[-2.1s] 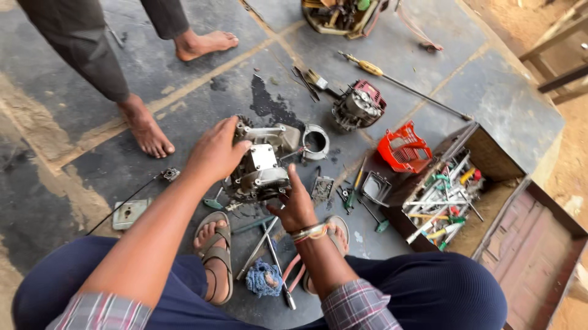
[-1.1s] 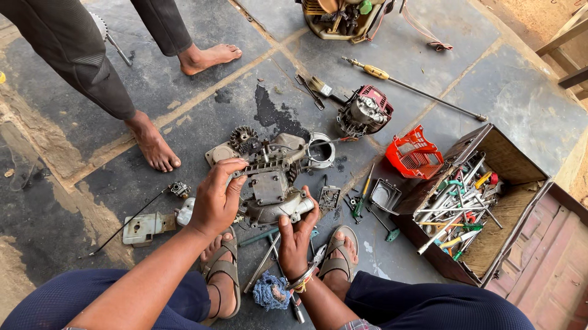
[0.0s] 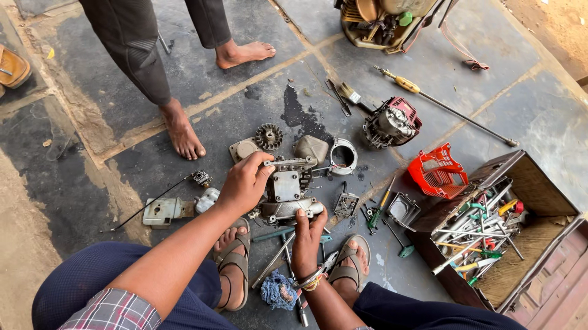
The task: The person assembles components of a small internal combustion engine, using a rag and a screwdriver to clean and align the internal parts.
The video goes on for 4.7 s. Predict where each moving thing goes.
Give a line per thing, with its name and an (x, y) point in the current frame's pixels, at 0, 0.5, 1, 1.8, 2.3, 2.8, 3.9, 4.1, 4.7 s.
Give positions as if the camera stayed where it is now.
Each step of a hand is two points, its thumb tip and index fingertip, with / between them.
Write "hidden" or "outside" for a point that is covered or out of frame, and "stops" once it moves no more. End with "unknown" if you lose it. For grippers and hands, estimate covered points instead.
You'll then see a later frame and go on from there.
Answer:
metal engine block: (288, 188) (291, 194) (301, 177) (303, 160) (304, 153) (301, 150) (304, 150) (308, 151) (336, 132)
left hand: (270, 165)/(269, 157) (278, 172)/(278, 164) (300, 155)/(294, 144) (291, 151)/(284, 134) (302, 185)/(269, 134) (304, 184)/(267, 141) (311, 183)/(271, 139) (302, 170)/(269, 141) (315, 146)/(293, 116)
right hand: (303, 212)/(313, 200) (311, 213)/(314, 203) (330, 194)/(341, 179) (318, 170)/(343, 156) (325, 149)/(345, 148) (321, 145)/(338, 143) (322, 154)/(332, 146) (334, 154)/(342, 146) (396, 150)/(379, 142)

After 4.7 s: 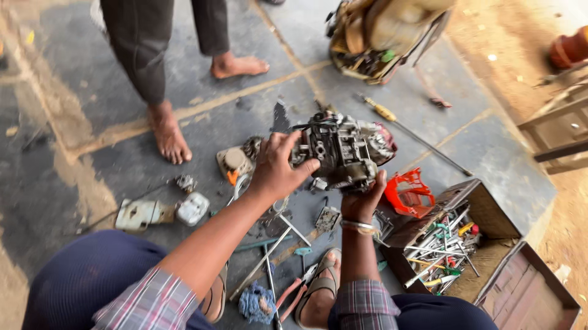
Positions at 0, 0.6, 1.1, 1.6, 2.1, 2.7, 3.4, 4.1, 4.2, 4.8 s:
metal engine block: (338, 152) (353, 153) (323, 153) (321, 140) (309, 158) (316, 163) (326, 168) (326, 164) (326, 164) (297, 161)
left hand: (316, 164)/(295, 133) (341, 186)/(306, 108) (299, 150)/(282, 137) (278, 130)/(267, 134) (264, 142)/(267, 153) (272, 145)/(270, 154) (278, 149)/(265, 151) (298, 164)/(262, 144) (297, 166)/(268, 145) (266, 164)/(260, 157)
right hand: (385, 174)/(369, 165) (409, 194)/(380, 169) (385, 177)/(359, 162) (391, 162)/(355, 145) (350, 184)/(347, 165) (360, 191)/(368, 158) (377, 188)/(368, 156) (386, 185)/(372, 157) (384, 181)/(368, 156) (291, 249)/(292, 244)

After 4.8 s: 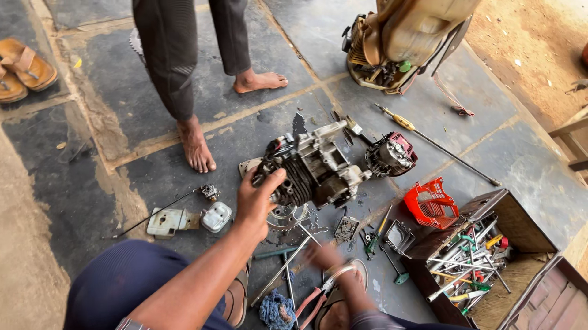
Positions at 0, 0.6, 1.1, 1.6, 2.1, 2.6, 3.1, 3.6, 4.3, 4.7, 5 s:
metal engine block: (310, 171) (304, 166) (308, 166) (335, 179) (333, 211) (315, 235) (275, 180) (282, 172) (280, 175) stops
red-handled pliers: (312, 301) (312, 301) (312, 301) (312, 301) (312, 301) (312, 301) (312, 301) (325, 272) (366, 198) (382, 182) (373, 188)
blue rag: (277, 310) (279, 311) (294, 308) stops
left hand: (280, 174)/(274, 167) (271, 171)/(258, 158) (277, 170)/(261, 155) (313, 210)/(278, 158) (346, 205)/(346, 152) (327, 239)/(311, 216) (283, 172)/(261, 169) (287, 170)/(268, 167) (292, 176)/(274, 170) stops
right hand: (306, 256)/(307, 251) (282, 314)/(267, 305) (299, 239)/(301, 231) (382, 196)/(355, 176) (384, 213)/(360, 192) (353, 197)/(318, 186) outside/(252, 313) (293, 295)/(324, 280) (347, 220)/(343, 204) (344, 209)/(340, 195) (347, 200)/(335, 198)

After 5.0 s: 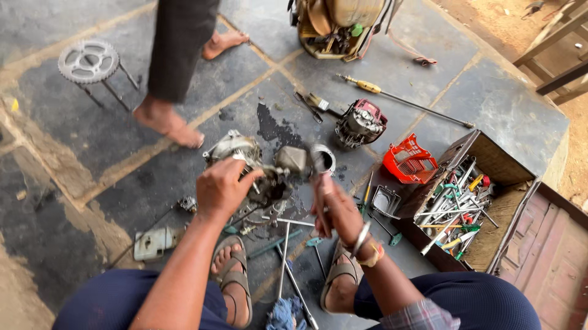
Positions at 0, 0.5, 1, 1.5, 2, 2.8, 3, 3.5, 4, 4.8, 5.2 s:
metal engine block: (248, 174) (247, 173) (255, 179) (272, 186) (281, 189) (299, 199) (301, 199) (308, 194) (300, 190) (295, 194) (296, 194)
red-handled pliers: (321, 183) (294, 190) (316, 218) (305, 270) stops
left hand: (263, 168)/(243, 167) (265, 177)/(250, 171) (258, 160)/(240, 159) (258, 160)/(245, 166) (280, 186)/(262, 186) (293, 254)/(277, 232) (292, 252)/(276, 229) (294, 243)/(249, 172) (244, 206)/(247, 168) (245, 205)/(246, 164) (240, 181)/(251, 165)
right hand: (323, 183)/(314, 182) (307, 186)/(300, 199) (325, 205)/(315, 225) (339, 196)/(332, 185) (353, 204)/(317, 192) (341, 213)/(318, 207) (345, 212)/(324, 205) (356, 215)/(336, 202) (374, 215)/(337, 201) (361, 207)/(328, 197) (360, 202)/(337, 184)

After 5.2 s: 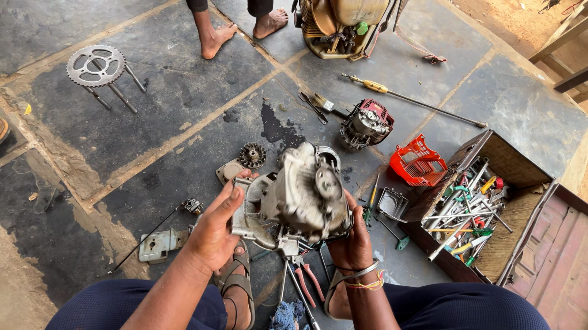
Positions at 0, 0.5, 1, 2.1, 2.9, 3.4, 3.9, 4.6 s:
metal engine block: (296, 199) (291, 212) (291, 212) (344, 241) (346, 252) (338, 246) (325, 239) (351, 257)
left hand: (237, 187)/(250, 171) (247, 193)/(247, 174) (249, 195)/(247, 174) (328, 268)/(293, 183) (328, 273)/(297, 202) (310, 250)/(288, 191) (293, 227)/(285, 190) (313, 251)/(315, 213)
right hand: (362, 207)/(339, 188) (348, 208)/(335, 192) (346, 207)/(334, 191) (364, 222)/(341, 211) (371, 218)/(346, 203) (371, 209)/(346, 195) (366, 211)/(342, 197) (379, 218)/(360, 195)

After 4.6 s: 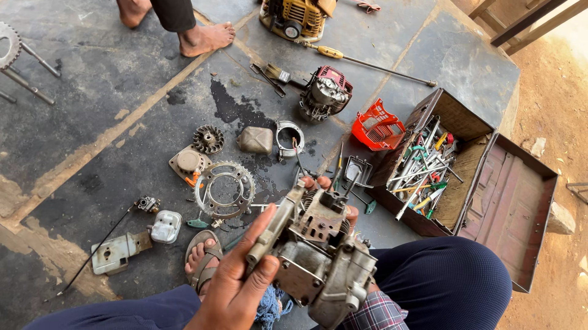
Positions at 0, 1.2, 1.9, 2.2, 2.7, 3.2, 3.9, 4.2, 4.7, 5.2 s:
metal engine block: (314, 252) (312, 246) (314, 254) (315, 253) (312, 253) (309, 249) (263, 217) (251, 205) (256, 234) (262, 233)
left hand: (272, 257)/(271, 211) (266, 245)/(269, 202) (277, 260)/(280, 211) (276, 268)/(281, 216) (269, 262)/(279, 214) (266, 251)/(273, 209) (197, 196)/(221, 184) (196, 195)/(207, 180) (166, 246)/(194, 197) (186, 241)/(202, 198)
right hand: (339, 204)/(319, 181) (341, 208)/(314, 181) (346, 206)/(321, 177) (354, 208)/(328, 177) (352, 208)/(326, 178) (345, 205)/(317, 180) (306, 182)/(283, 179) (303, 185)/(281, 179) (331, 225)/(319, 164) (334, 221)/(321, 163)

